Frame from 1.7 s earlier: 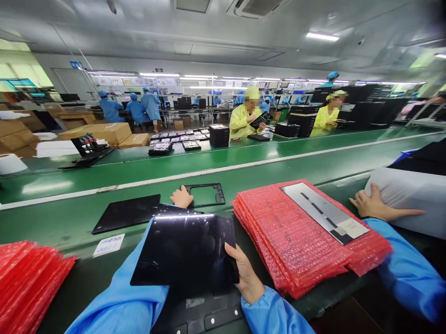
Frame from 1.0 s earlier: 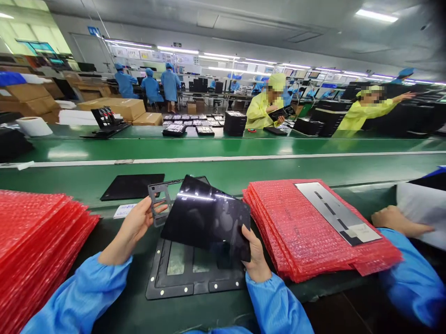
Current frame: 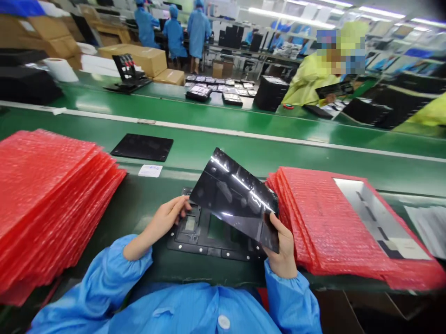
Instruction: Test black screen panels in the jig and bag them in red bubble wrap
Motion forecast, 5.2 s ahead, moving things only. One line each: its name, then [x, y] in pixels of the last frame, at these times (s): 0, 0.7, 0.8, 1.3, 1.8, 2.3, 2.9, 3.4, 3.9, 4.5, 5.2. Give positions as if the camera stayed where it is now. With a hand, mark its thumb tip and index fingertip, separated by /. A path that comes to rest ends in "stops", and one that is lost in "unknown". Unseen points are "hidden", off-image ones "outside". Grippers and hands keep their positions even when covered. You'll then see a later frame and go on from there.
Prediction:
black screen panel: [244, 192] [228, 222] [227, 223] [227, 223] [225, 224] [213, 225] [203, 224] [197, 220] [202, 220] [201, 213] [227, 219]
black plastic frame: [195, 225] hidden hidden hidden hidden hidden hidden hidden hidden hidden [229, 224]
left hand: [185, 199]/[192, 202] [190, 207]/[190, 196] [190, 207]/[190, 196] [190, 207]/[190, 197] [187, 215]/[186, 204] [187, 212]/[186, 203] [186, 231]/[184, 203] [189, 219]/[182, 200] [186, 206]/[185, 196] [172, 201]/[175, 192] [198, 230]/[207, 218]

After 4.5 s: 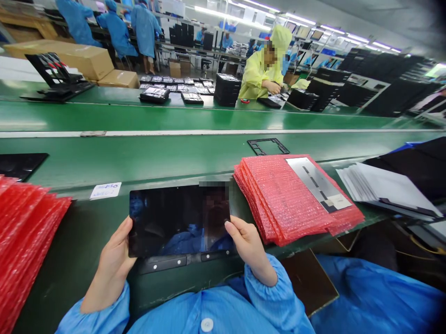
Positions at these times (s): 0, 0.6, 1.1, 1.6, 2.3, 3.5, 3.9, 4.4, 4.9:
black screen panel: [180, 221] [193, 226] [173, 154] [161, 160] [102, 161] stops
black screen panel: [318, 184] [318, 184] [318, 184] [320, 180] [290, 189] [217, 200] [213, 216] [198, 213] [197, 205]
red bubble wrap sheet: [298, 195] [298, 195] [298, 195] [293, 191] [259, 203] outside outside stops
stack of red bubble wrap: [282, 212] [282, 212] [282, 212] [282, 212] [262, 227] [276, 206] stops
left hand: [135, 220]/[138, 210] [162, 246]/[170, 231] [147, 150]/[166, 162] [177, 149]/[175, 147] [248, 197]/[249, 191] outside [89, 225]/[62, 194] [163, 193]/[158, 207] [176, 151]/[191, 168]
right hand: [226, 223]/[226, 236] [237, 216]/[234, 204] [289, 230]/[282, 225] [302, 192]/[296, 191] [262, 198]/[266, 186] [233, 210]/[232, 195] [230, 215]/[228, 198] [226, 217]/[211, 248] [231, 206]/[229, 194]

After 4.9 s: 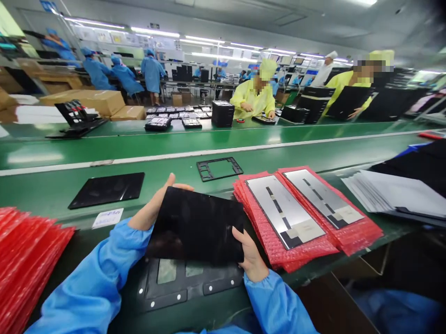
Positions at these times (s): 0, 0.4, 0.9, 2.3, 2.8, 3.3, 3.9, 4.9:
black screen panel: [197, 227] [200, 237] [200, 238] [207, 238] [186, 257] [186, 257] [187, 255] [187, 252]
black plastic frame: [220, 168] [217, 167] [205, 172] hidden hidden hidden hidden hidden
left hand: [175, 174]/[190, 189] [209, 170]/[195, 165] [189, 162]/[186, 168] [141, 239]/[164, 232] [159, 251]/[158, 237] [159, 251]/[157, 240] [158, 256]/[157, 243] [161, 281]/[155, 241]
right hand: [231, 227]/[229, 213] [238, 233]/[230, 218] [238, 232]/[231, 217] [239, 238]/[238, 223] [218, 247]/[226, 226] [217, 249]/[226, 227] [218, 249]/[226, 229] [221, 270]/[221, 234]

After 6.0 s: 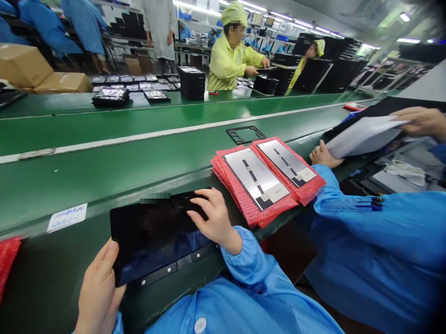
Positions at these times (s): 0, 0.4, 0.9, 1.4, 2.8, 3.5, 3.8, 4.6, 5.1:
black screen panel: [164, 234] [161, 225] [162, 225] [170, 245] [186, 238] [180, 243] [180, 245] [181, 246] [169, 251]
left hand: [122, 242]/[119, 234] [104, 243]/[107, 232] [105, 245]/[109, 232] unknown
right hand: [192, 211]/[192, 201] [208, 233]/[201, 223] [212, 230]/[201, 229] [223, 216]/[215, 203] [220, 207]/[221, 204] [224, 208]/[222, 205] [226, 210]/[222, 207] [231, 216]/[225, 211] [224, 214]/[219, 223]

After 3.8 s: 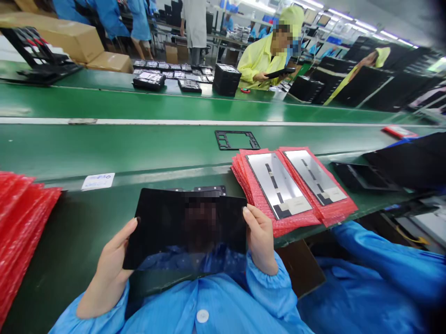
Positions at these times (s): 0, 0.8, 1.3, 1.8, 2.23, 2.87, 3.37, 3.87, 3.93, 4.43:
black screen panel: [188, 231] [190, 233] [179, 234] [160, 241] [160, 244] [164, 247] [124, 177] [92, 137] [90, 134] [84, 149]
black plastic frame: [237, 140] [237, 140] [237, 140] [237, 140] [237, 140] [237, 140] [237, 140] [237, 140] [237, 140] [184, 136]
left hand: [139, 226]/[143, 215] [141, 223]/[142, 218] [135, 214]/[136, 202] [140, 179]/[153, 178] [143, 181]/[153, 171] [153, 185]/[161, 186] [108, 153]/[114, 152] [95, 124]/[92, 125] [92, 123]/[86, 122] [170, 142]/[163, 136]
right hand: [242, 210]/[238, 206] [247, 217]/[241, 210] [242, 213]/[234, 221] [196, 237]/[189, 216] [197, 242]/[189, 221] [199, 235]/[190, 216] [236, 199]/[225, 193] [230, 202]/[223, 196] [229, 202]/[223, 196] [224, 203]/[217, 198]

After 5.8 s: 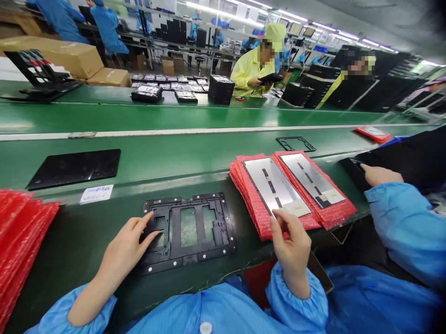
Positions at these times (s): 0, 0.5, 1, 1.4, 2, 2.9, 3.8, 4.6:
black screen panel: [275, 188] [274, 187] [285, 190] [179, 273] [189, 227] [193, 227] [191, 228] [184, 229]
left hand: [156, 230]/[155, 216] [155, 228]/[157, 217] [155, 229]/[158, 218] [120, 253]/[137, 229] [150, 222]/[150, 205] [157, 226]/[151, 213] [156, 227]/[152, 217] [161, 247]/[152, 215]
right hand: [273, 219]/[272, 211] [292, 200]/[303, 206] [330, 201]/[329, 194] [225, 233]/[218, 238] [213, 224]/[222, 206] [214, 226]/[224, 209] [214, 227]/[221, 210] [211, 233]/[214, 209]

